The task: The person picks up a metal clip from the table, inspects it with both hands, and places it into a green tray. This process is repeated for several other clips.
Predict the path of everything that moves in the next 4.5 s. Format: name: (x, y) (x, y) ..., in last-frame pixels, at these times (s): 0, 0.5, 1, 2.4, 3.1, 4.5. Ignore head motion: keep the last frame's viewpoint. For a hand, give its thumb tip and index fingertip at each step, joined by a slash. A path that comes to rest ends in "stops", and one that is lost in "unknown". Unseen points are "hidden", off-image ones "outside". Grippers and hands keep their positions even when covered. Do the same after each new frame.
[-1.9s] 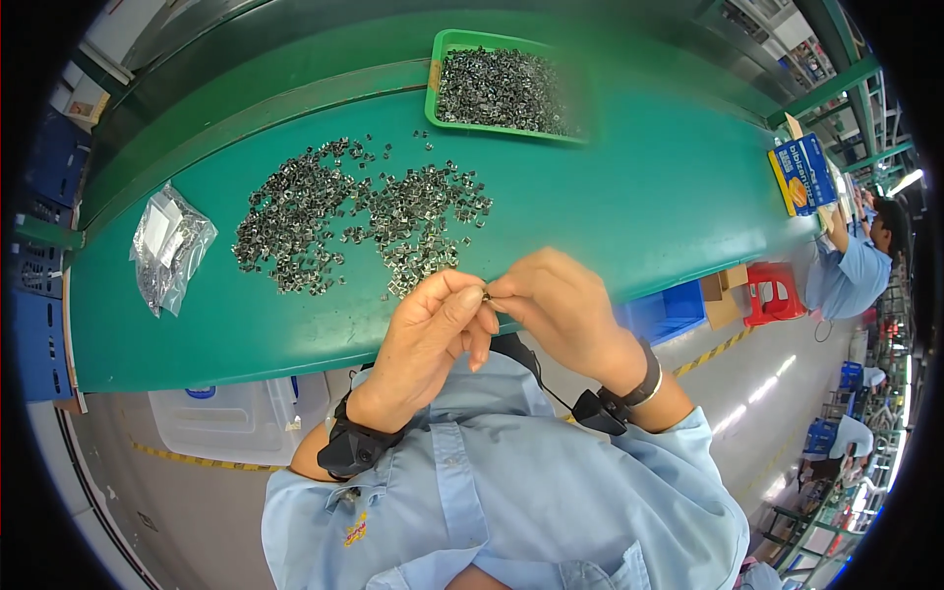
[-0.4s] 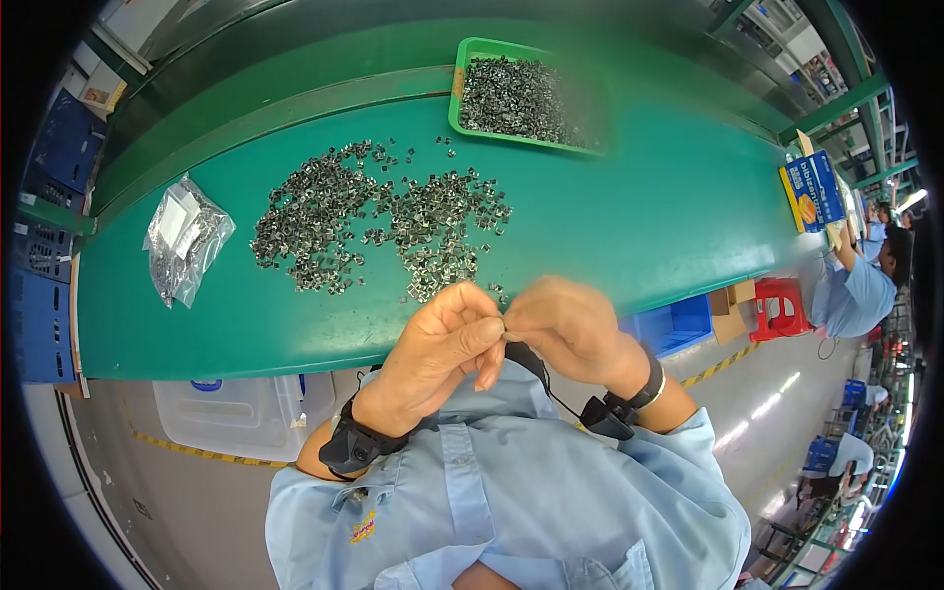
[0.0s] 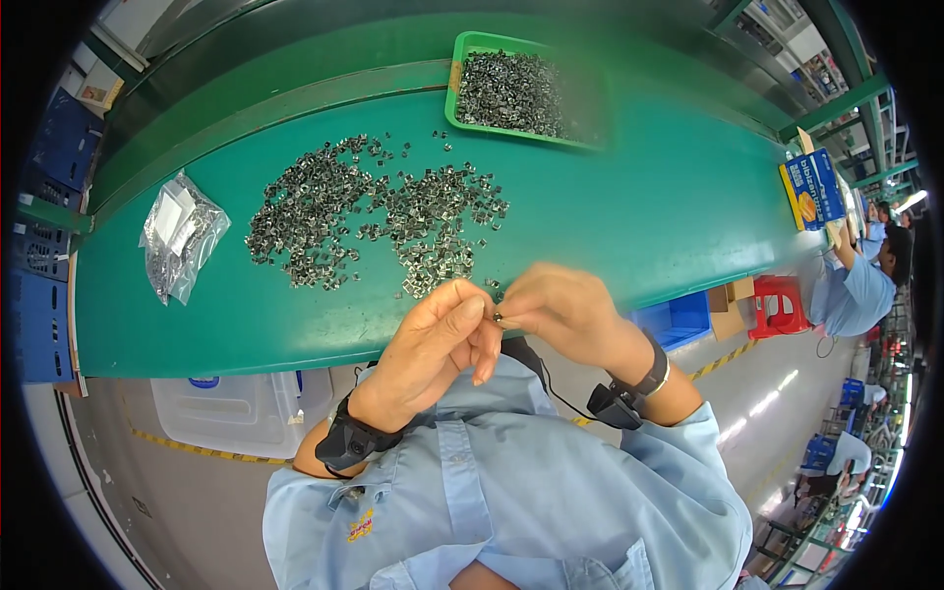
small metal clip: hidden hidden (487, 233) (488, 298) (500, 312) (498, 315)
left hand: (476, 304)/(487, 315) (458, 272)/(477, 276) (439, 275)/(458, 272) (471, 292)/(490, 298) (481, 302)/(490, 311) (481, 300)/(490, 313)
right hand: (505, 323)/(512, 310) (544, 201)/(547, 193) (506, 231)/(498, 217) (500, 307)/(504, 295) (503, 316)/(508, 304) (506, 322)/(513, 307)

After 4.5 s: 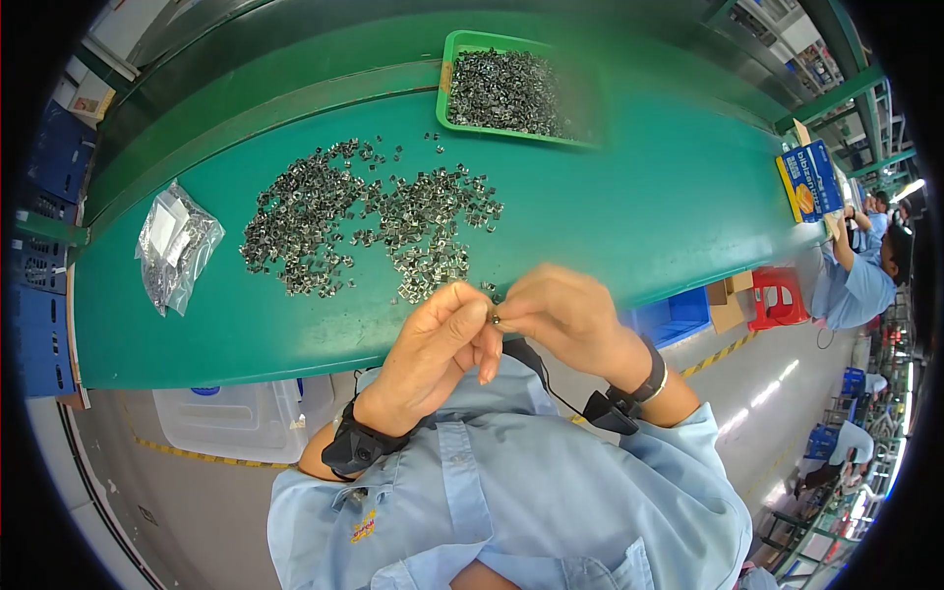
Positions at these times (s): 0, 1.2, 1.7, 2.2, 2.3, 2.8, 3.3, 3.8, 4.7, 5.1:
small metal clip: hidden hidden hidden hidden hidden hidden (531, 239) (534, 245) (490, 300) (491, 306)
left hand: (478, 304)/(487, 316) (477, 307)/(490, 308) (478, 303)/(489, 309) (476, 303)/(490, 313) (479, 303)/(496, 306) (471, 302)/(489, 282) (467, 304)/(486, 276) (478, 305)/(496, 288) (472, 296)/(493, 303) (478, 296)/(492, 308)

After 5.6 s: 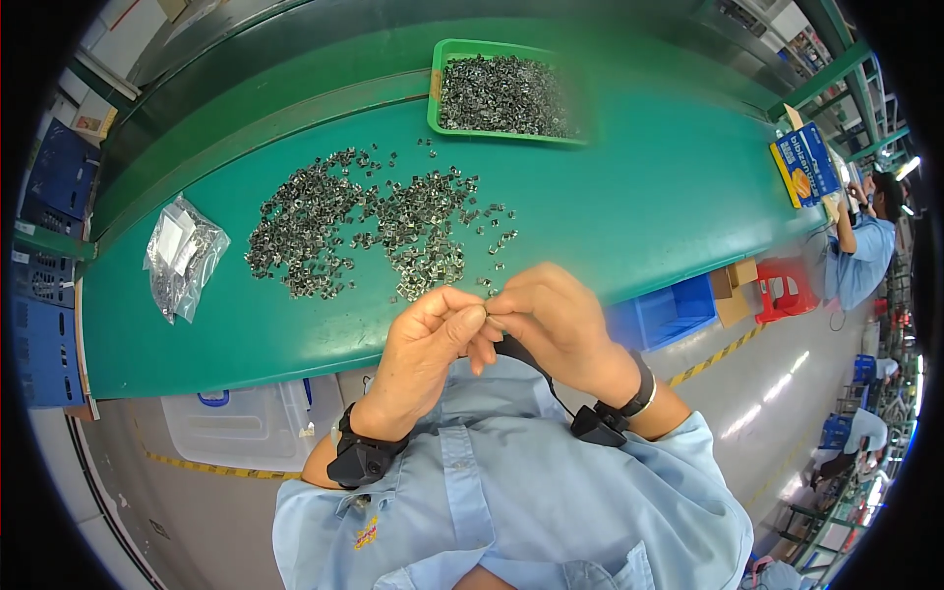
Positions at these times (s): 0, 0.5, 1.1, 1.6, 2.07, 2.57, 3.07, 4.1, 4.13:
small metal clip: (488, 314) (498, 334) (496, 335) (492, 329) (498, 326) (500, 319) hidden hidden hidden
left hand: (470, 309)/(488, 314) (481, 326)/(487, 337) (472, 324)/(485, 331) (473, 314)/(478, 330) (479, 310)/(484, 328) (478, 306)/(487, 322) (467, 299)/(480, 295) (452, 293)/(481, 292) (450, 294)/(479, 294)
right hand: (500, 317)/(500, 304) (504, 336)/(505, 321) (501, 340)/(507, 327) (498, 333)/(504, 326) (501, 331)/(507, 322) (501, 323)/(508, 315) (559, 102)/(561, 95) (482, 309)/(477, 287) (480, 310)/(475, 288)

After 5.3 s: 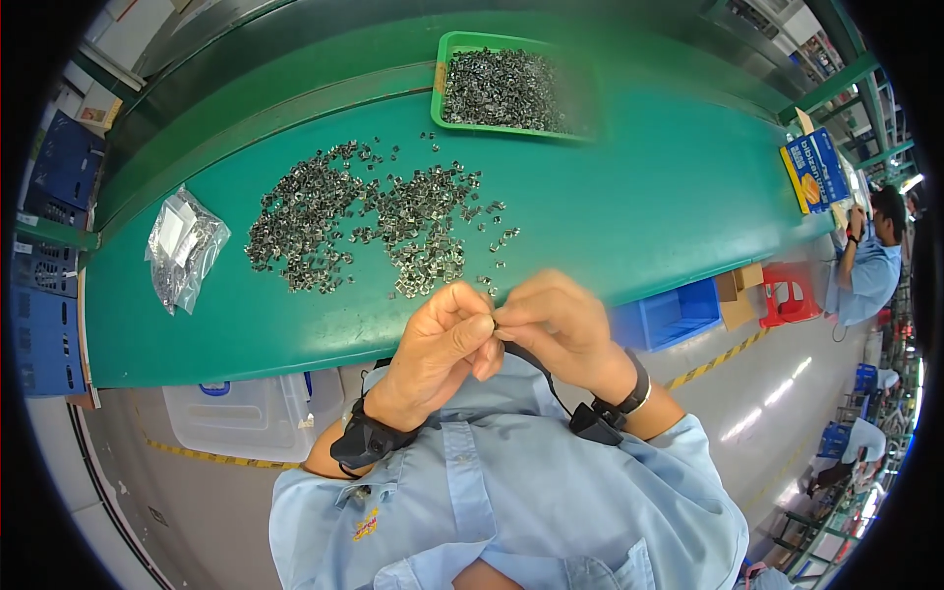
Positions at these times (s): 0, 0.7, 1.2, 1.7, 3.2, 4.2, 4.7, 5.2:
small metal clip: hidden hidden hidden hidden (466, 302) (487, 322) (489, 327) (495, 311)
left hand: (475, 314)/(482, 320) (472, 318)/(481, 327) (484, 319)/(488, 328) (504, 338)/(512, 292) (448, 291)/(463, 301) (463, 310)/(477, 324) (471, 308)/(475, 323) (475, 297)/(487, 312)

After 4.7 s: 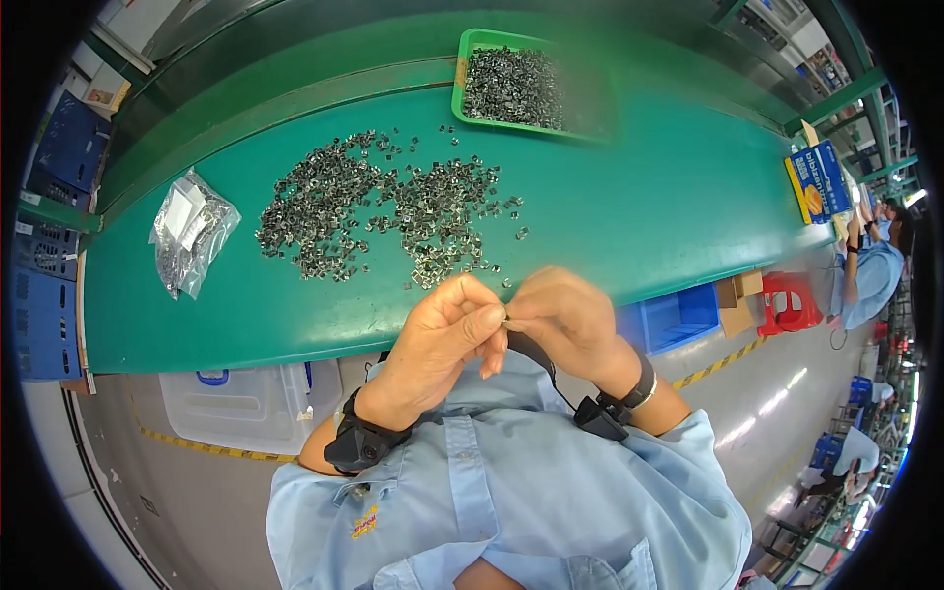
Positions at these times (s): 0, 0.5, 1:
left hand: (490, 299)/(492, 315) (494, 288)/(504, 304) (460, 275)/(481, 281)
right hand: (509, 320)/(516, 311) (518, 301)/(524, 293) (574, 115)/(579, 108)

